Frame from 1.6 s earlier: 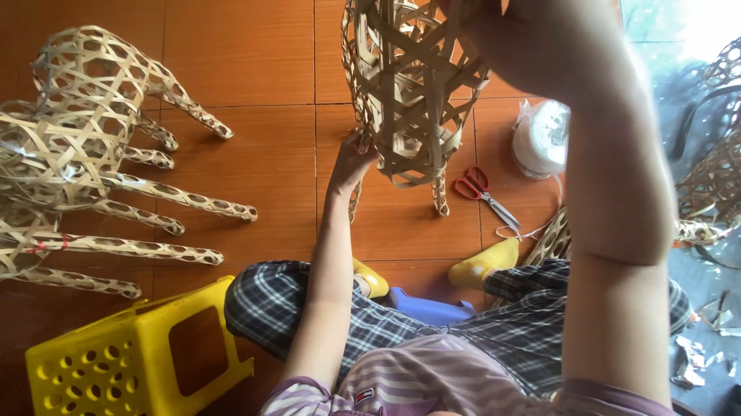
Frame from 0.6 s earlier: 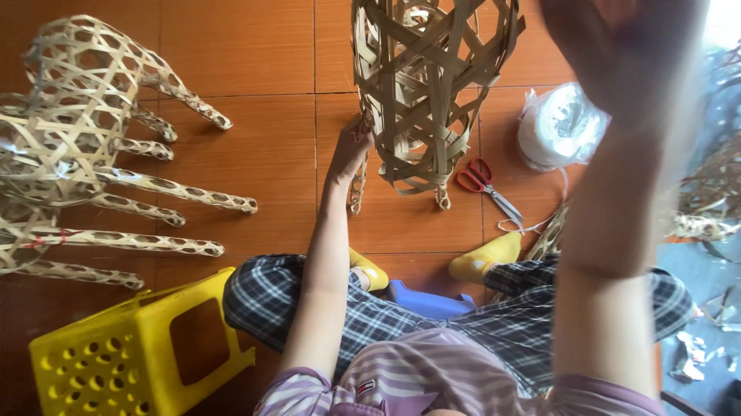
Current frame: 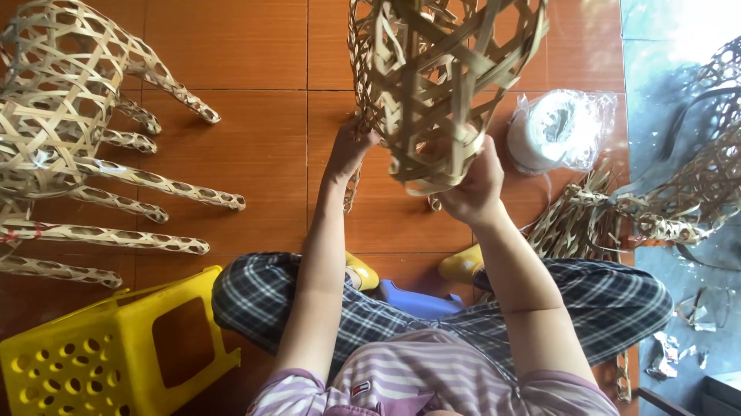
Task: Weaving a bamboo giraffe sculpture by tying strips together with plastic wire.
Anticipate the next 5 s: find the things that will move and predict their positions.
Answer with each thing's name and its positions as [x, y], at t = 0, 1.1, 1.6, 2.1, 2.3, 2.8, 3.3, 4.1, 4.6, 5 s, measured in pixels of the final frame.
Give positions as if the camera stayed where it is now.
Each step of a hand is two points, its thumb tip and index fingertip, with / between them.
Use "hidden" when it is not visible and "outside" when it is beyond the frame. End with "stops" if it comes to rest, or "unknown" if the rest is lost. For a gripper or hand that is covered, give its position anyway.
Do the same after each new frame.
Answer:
woven bamboo giraffe: [411, 81] [417, 143] [438, 141] [403, 102] [363, 75] [344, 63] [354, 81] [352, 82] [361, 94] [363, 103]
white plastic tying string: [533, 218] [533, 218] [533, 218] [533, 218] [533, 218] [528, 210] [428, 133] [458, 185] [478, 199] [478, 188]
left hand: [381, 133]/[382, 129] [378, 117]/[381, 121] [365, 110]/[375, 131] [387, 125]/[398, 126] [376, 120]/[388, 112] [365, 119]/[376, 115] [382, 137]/[392, 140] [389, 142]/[399, 141] [389, 144]/[402, 146] [391, 161]/[399, 154]

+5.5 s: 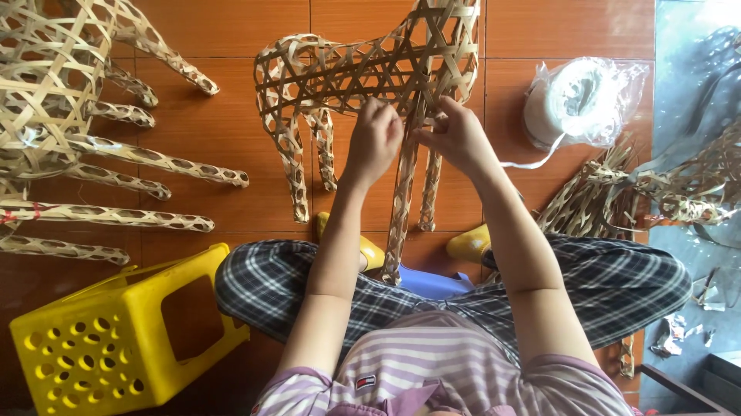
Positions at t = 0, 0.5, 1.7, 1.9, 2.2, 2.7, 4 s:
woven bamboo giraffe: [376, 72] [371, 69] [372, 79] [373, 77] [368, 89] [367, 85] [384, 73]
white plastic tying string: [521, 165] [506, 149] [504, 104] [462, 152] [434, 198] [439, 188] [440, 153]
left hand: [400, 119]/[395, 125] [411, 121]/[403, 125] [423, 107]/[419, 113] [422, 104]/[419, 111] [417, 110]/[417, 116] [418, 117]/[412, 121] [409, 96]/[409, 113]
right hand: [414, 134]/[420, 110] [417, 133]/[449, 83] [675, 93]/[655, 88] [596, 164]/[571, 145] [449, 122]/[441, 99] [421, 122]/[421, 115] [439, 95]/[435, 94]

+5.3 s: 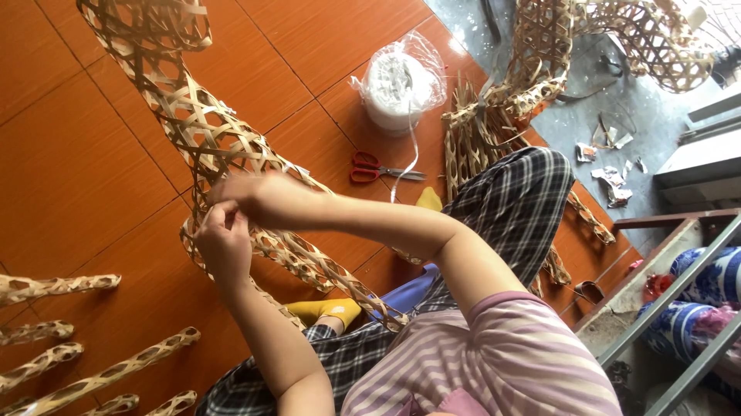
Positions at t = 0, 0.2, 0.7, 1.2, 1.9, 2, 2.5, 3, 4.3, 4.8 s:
woven bamboo giraffe: [220, 162] [219, 157] [217, 163] [220, 164] [225, 166] [227, 165] [234, 169] [248, 169] [211, 228] [211, 230]
red-handled scissors: [382, 171] [382, 171] [382, 171] [382, 171] [382, 171] [382, 171] [382, 171] [382, 171] [376, 218] [333, 220]
white plastic tying string: [405, 171] [419, 172] [375, 189] [438, 162] [400, 180] [408, 181] [348, 160] [339, 140] [315, 173] [320, 163]
left hand: [241, 204]/[240, 209] [238, 205]/[237, 211] [228, 201]/[228, 197] [235, 203]/[208, 197] [250, 202]/[253, 215] [246, 200]/[254, 217] [263, 205]/[270, 210] [283, 195]/[297, 175] [264, 183]/[253, 182] [261, 180]/[259, 183]
right hand: [235, 207]/[219, 194] [249, 212]/[216, 199] [248, 219]/[235, 207] [244, 215]/[246, 203] [246, 200]/[248, 203] [244, 205]/[244, 206] [255, 172]/[243, 151] [344, 219]/[347, 207] [355, 226]/[360, 223] [313, 237]/[326, 221]

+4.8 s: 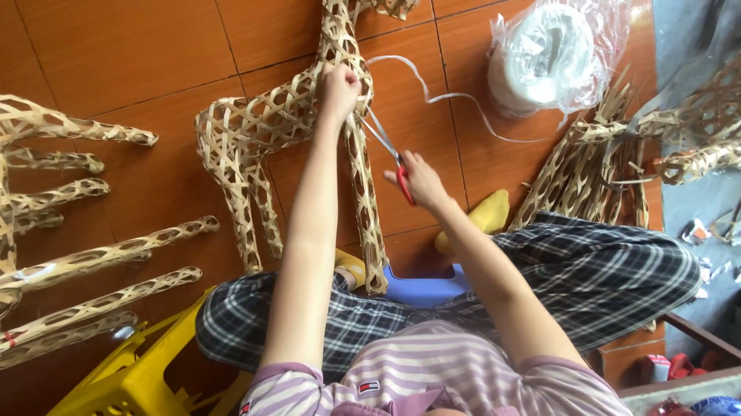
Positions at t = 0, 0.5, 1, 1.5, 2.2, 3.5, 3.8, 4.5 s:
woven bamboo giraffe: [287, 110] [309, 97] [313, 98] [308, 96] [222, 99] [220, 178] [225, 154] [224, 149]
red-handled scissors: [397, 159] [395, 148] [438, 184] stops
white plastic tying string: [426, 98] [441, 108] [457, 145] [456, 150] [468, 163] [434, 165] [441, 188] [446, 172]
left hand: [359, 84]/[356, 86] [380, 105]/[380, 106] [422, 153]/[422, 150] [362, 73]/[343, 45] [320, 90]/[235, 27] unknown
right hand: [384, 172]/[401, 162] [389, 141]/[399, 143] [423, 173]/[425, 170] [424, 198]/[423, 197] [427, 158]/[417, 161] [331, 153]/[345, 151] [333, 158]/[343, 150] [336, 167]/[349, 158]

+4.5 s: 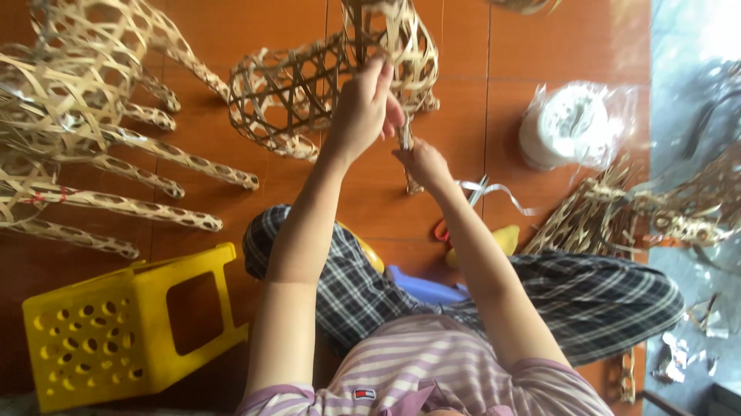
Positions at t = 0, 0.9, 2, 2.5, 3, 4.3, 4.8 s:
white plastic tying string: [486, 190] [517, 154] [495, 210] [510, 141] [495, 183] [430, 161] [420, 153]
left hand: [389, 68]/[399, 74] [394, 71]/[402, 55] [389, 70]/[382, 79] [378, 88]/[377, 96] [409, 98]/[407, 91] [397, 91]/[394, 88] [412, 98]/[413, 103]
right hand: [393, 152]/[405, 150] [430, 81]/[437, 92] [406, 98]/[400, 79] [416, 77]/[426, 93] [413, 107]/[414, 117] [419, 86]/[421, 85] [437, 81]/[439, 86]

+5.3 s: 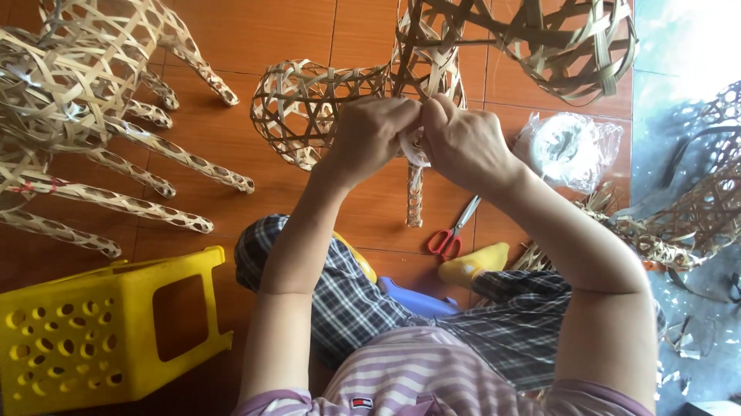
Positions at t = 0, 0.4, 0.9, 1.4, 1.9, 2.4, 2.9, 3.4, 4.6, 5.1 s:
woven bamboo giraffe: [353, 90] [355, 100] [364, 107] [364, 109] [360, 113] [360, 114] [365, 113] [371, 114] [383, 97] [386, 91]
red-handled scissors: [454, 232] [454, 232] [454, 232] [454, 232] [454, 232] [454, 232] [454, 232] [454, 232] [440, 249] [472, 225]
white plastic tying string: [413, 154] [440, 164] [515, 204] [503, 140] [536, 210] [543, 220] [538, 162] [492, 211] [452, 201] [436, 180]
left hand: [428, 127]/[415, 120] [427, 137]/[423, 132] [424, 157]/[425, 149] [415, 139]/[418, 114] [420, 145]/[413, 128] [412, 146]/[406, 141] [416, 153]/[410, 156] [428, 154]/[413, 157] [420, 141]/[416, 141] [421, 139]/[417, 139]
right hand: [419, 127]/[431, 112] [426, 147]/[426, 135] [441, 164]/[438, 139] [422, 150]/[425, 134] [422, 155]/[421, 139] [428, 150]/[420, 142] [440, 124]/[444, 126] [400, 210]/[396, 198] [437, 240]/[442, 241] [495, 261]/[474, 261]

